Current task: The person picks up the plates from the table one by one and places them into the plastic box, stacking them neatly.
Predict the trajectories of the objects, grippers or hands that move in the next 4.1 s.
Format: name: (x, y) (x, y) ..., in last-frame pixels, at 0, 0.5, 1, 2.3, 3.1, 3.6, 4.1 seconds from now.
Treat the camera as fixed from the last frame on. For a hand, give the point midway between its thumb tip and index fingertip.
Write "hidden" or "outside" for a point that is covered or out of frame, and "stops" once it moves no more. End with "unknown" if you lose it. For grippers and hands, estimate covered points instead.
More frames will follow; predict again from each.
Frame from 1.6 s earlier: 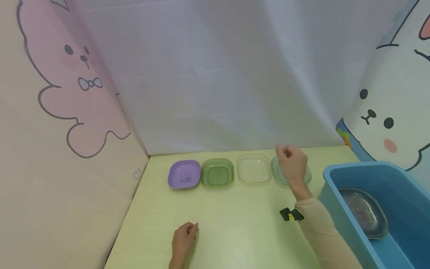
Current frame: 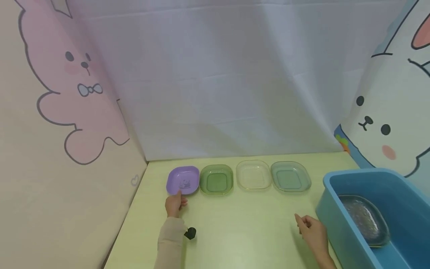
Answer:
purple square plate: (183, 181) (183, 180) (183, 183) (229, 215) (249, 224) (249, 223) (252, 189)
left hand: (182, 195) (182, 194) (174, 200) (207, 219) (226, 225) (226, 225) (219, 223)
right hand: (296, 220) (299, 223) (296, 218) (285, 217) (269, 233) (270, 231) (274, 202)

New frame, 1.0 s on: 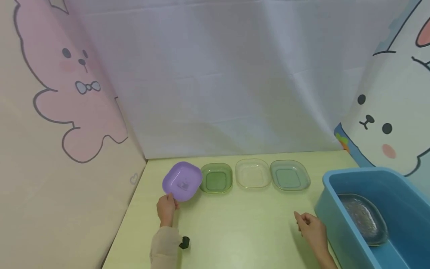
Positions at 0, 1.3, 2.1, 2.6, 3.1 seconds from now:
purple square plate: (182, 182) (228, 214) (248, 223) (247, 222) (251, 188)
left hand: (173, 198) (206, 217) (225, 224) (225, 223) (218, 222)
right hand: (295, 217) (283, 216) (268, 232) (269, 230) (273, 202)

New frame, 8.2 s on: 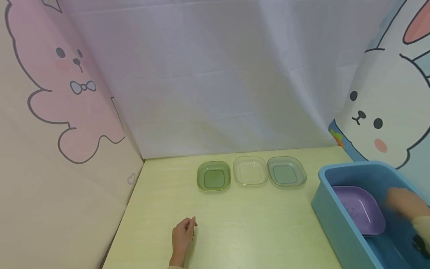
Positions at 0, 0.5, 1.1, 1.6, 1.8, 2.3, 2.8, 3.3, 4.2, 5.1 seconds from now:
translucent green gold-rimmed plate: (214, 176) (214, 176) (214, 176) (214, 176) (214, 176) (214, 176) (214, 176) (213, 177) (215, 191) (230, 209)
left hand: (195, 222) (199, 219) (202, 216) (207, 215) (208, 214) (209, 200) (211, 192) (210, 192) (201, 208) (207, 216)

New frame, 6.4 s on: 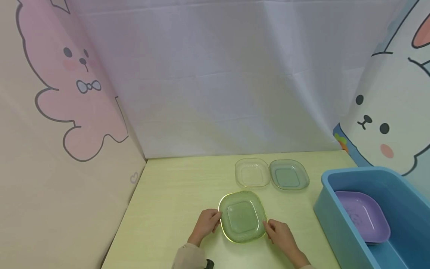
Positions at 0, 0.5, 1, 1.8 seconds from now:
translucent green gold-rimmed plate: (242, 217) (246, 210) (252, 199) (270, 168)
right hand: (265, 227) (268, 224) (274, 214) (294, 185)

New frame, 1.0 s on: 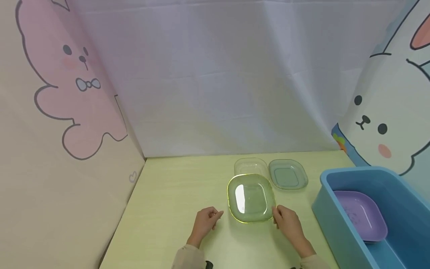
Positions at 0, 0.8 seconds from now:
translucent green gold-rimmed plate: (251, 198) (269, 167)
right hand: (273, 213) (294, 185)

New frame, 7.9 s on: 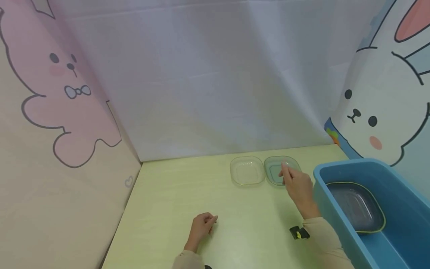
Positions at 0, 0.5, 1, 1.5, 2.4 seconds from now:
left hand: (216, 219) (229, 214) (237, 200) (242, 188) (237, 186)
right hand: (280, 172) (280, 193) (284, 201) (287, 204) (288, 210)

